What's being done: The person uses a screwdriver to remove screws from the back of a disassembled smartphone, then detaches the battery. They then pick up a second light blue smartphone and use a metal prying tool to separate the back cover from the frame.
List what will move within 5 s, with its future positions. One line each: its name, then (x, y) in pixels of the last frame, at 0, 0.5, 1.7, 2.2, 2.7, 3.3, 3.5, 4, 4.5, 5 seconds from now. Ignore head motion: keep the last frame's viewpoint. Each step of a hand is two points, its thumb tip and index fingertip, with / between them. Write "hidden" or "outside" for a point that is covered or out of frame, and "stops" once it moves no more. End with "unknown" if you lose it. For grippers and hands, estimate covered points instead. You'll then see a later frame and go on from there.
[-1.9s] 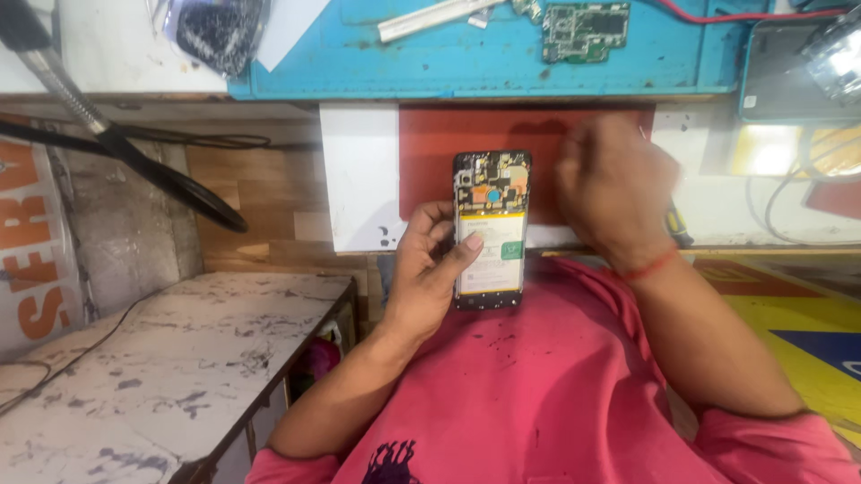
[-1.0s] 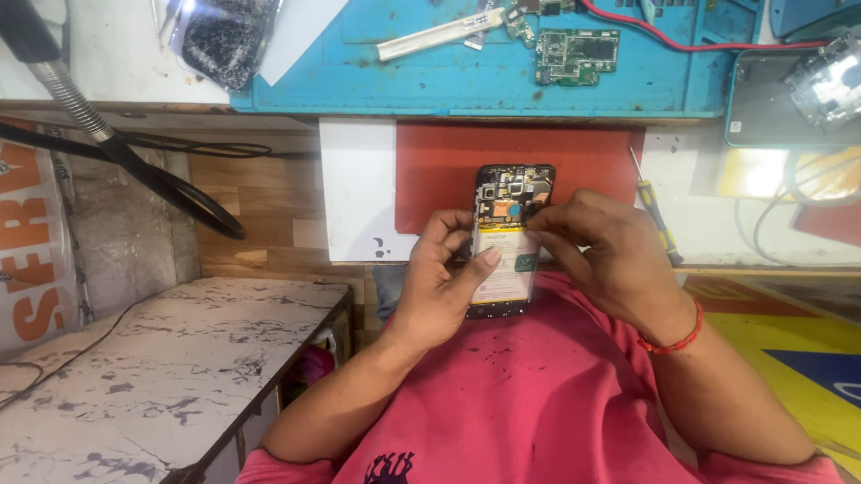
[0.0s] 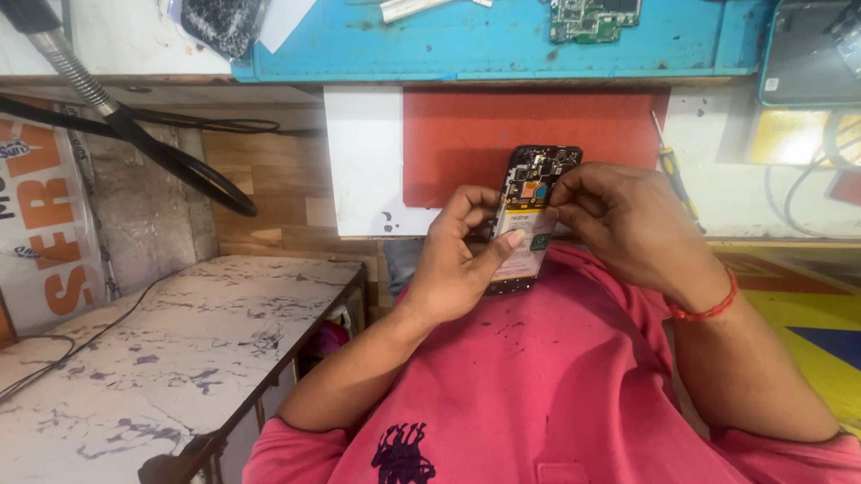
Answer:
disassembled smartphone with exposed battery: (530, 219) (507, 195) (504, 199) (493, 207) (507, 257) (495, 326) (495, 321) (516, 198) (515, 186) (618, 17)
left hand: (520, 234)/(507, 203) (504, 224)/(488, 176) (432, 165)/(532, 144) (429, 179)/(524, 152) (466, 239)/(545, 225) (470, 352)/(531, 307) (474, 357)/(527, 299) (431, 186)/(537, 135) (512, 209)/(511, 159) (608, 74)/outside
right hand: (556, 210)/(561, 200) (530, 243)/(552, 192) (546, 202)/(548, 195) (541, 216)/(547, 210) (516, 285)/(541, 276) (519, 349)/(533, 338) (520, 341)/(534, 333) (531, 284)/(587, 175) (650, 213)/(744, 107) unknown

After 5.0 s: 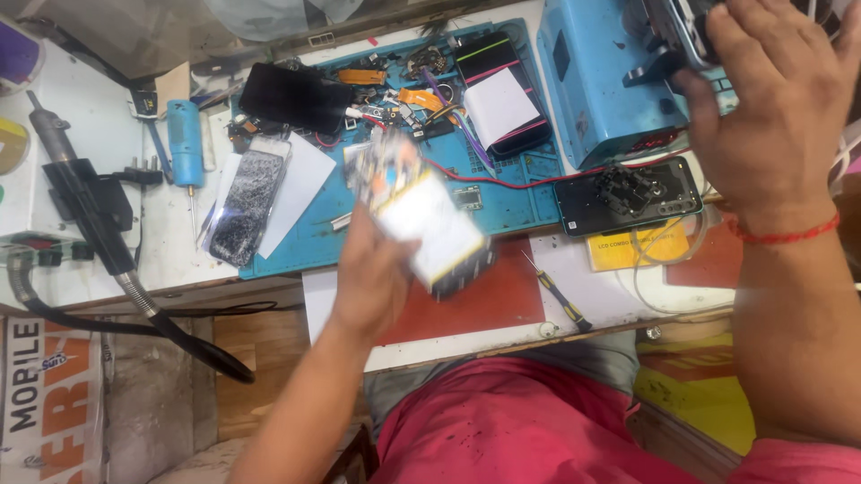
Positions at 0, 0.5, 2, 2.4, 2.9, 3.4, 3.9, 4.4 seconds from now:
light blue smartphone: (700, 30) outside (338, 316) (326, 314) (315, 319) (315, 319) (371, 301) (417, 383)
metal prying knife: (342, 222) (342, 222) (342, 222) (352, 221) (355, 200) (438, 186) (538, 277) (542, 308)
left hand: (414, 240)/(398, 171) (617, 37)/(616, 31) (318, 298)/(325, 260) (314, 303)/(317, 259) (277, 314)/(324, 265) (265, 311)/(329, 271) (317, 284)/(386, 260) (364, 319)/(439, 310)
right hand: (702, 101)/(720, 43) outside/(859, 140) (407, 289)/(398, 265) (368, 217)/(352, 212) (363, 208)/(359, 198) (410, 206)/(414, 194) (492, 289)/(505, 276) (473, 320)/(481, 305)

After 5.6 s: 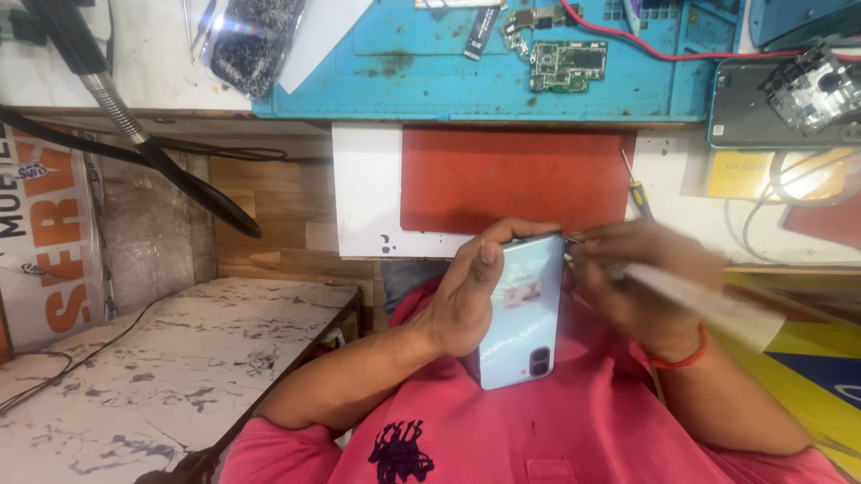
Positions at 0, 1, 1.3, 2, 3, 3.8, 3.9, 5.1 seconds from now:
light blue smartphone: (519, 311) (522, 308) (529, 306) (517, 314) (500, 332) (498, 335) (498, 335) (501, 341)
metal prying knife: (693, 297) (676, 206) (696, 247) (697, 264) (684, 286) (681, 298) (681, 298) (696, 264)
left hand: (489, 252)/(552, 238) (481, 240)/(556, 235) (469, 225)/(563, 227) (517, 253)/(577, 280) (526, 279)/(558, 327) (524, 283)/(556, 332) (525, 283)/(556, 333) (523, 296)/(559, 331)
right hand: (576, 254)/(591, 245) (583, 245)/(590, 232) (606, 249)/(600, 228) (598, 257)/(610, 245) (585, 270)/(609, 264) (581, 277)/(605, 275) (580, 277)/(604, 275) (596, 285)/(614, 278)

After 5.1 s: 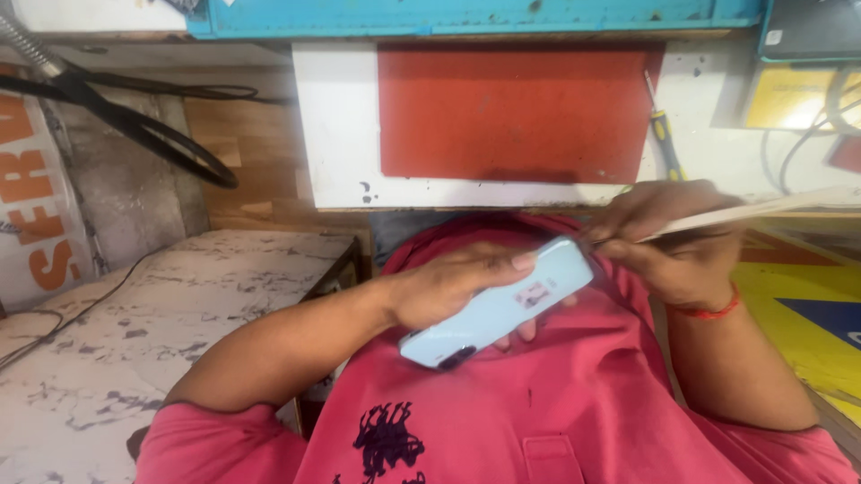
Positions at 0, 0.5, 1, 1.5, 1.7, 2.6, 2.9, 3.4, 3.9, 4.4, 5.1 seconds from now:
light blue smartphone: (499, 304) (544, 237) (534, 222) (530, 216) (532, 221) (512, 140) (499, 124) (528, 129) (536, 123) (536, 122) (542, 114)
metal prying knife: (740, 212) (800, 209) (756, 217) (725, 231) (718, 235) (722, 135) (737, 128) (745, 69) (721, 93) (720, 55) (711, 116)
left hand: (525, 254)/(567, 292) (516, 204)/(545, 152) (497, 171)/(503, 147) (488, 172)/(493, 152) (488, 175)/(492, 156) (471, 90)/(455, 69) (465, 70)/(451, 58) (495, 68)/(465, 47) (486, 83)/(467, 45) (548, 93)/(515, 35) (560, 93)/(497, 29)
right hand: (611, 239)/(634, 230) (661, 190)/(689, 182) (620, 190)/(656, 185) (599, 194)/(640, 184) (594, 197)/(635, 187) (606, 122)/(621, 112) (610, 126)/(625, 114) (602, 96)/(616, 85) (597, 113)/(624, 91) (590, 107)/(624, 79) (580, 114)/(620, 109)

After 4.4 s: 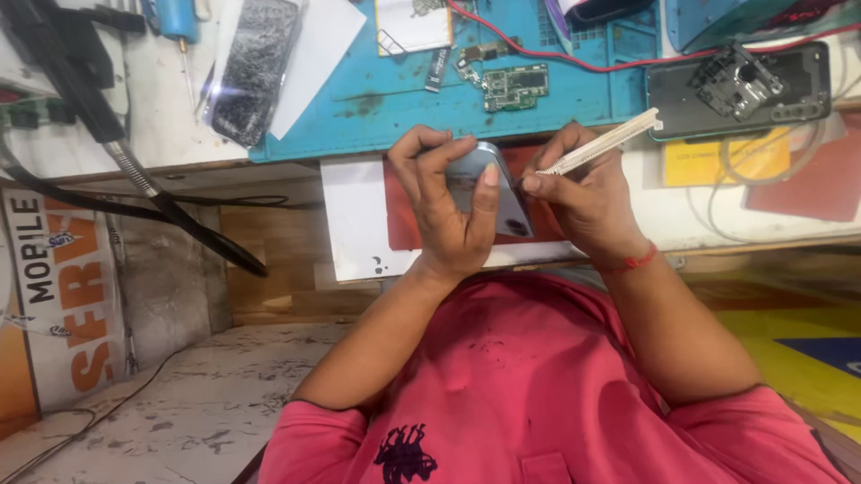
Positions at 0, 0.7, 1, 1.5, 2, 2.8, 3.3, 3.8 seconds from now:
light blue smartphone: (487, 192) (493, 188) (494, 197) (489, 201) (479, 193) (508, 202) (507, 203) (493, 210)
metal prying knife: (596, 145) (601, 181) (598, 150) (588, 190) (582, 210) (623, 151) stops
left hand: (492, 174)/(466, 143) (503, 174)/(456, 140) (505, 190)/(461, 144) (499, 201)/(458, 150) (484, 201)/(458, 160) (486, 198)/(459, 159) (489, 198)/(464, 155) (478, 203)/(456, 160)
right hand: (527, 181)/(547, 163) (523, 187)/(548, 181) (527, 188)/(543, 179) (511, 202)/(528, 197) (506, 216)/(522, 208) (833, 88)/(813, 90) outside outside

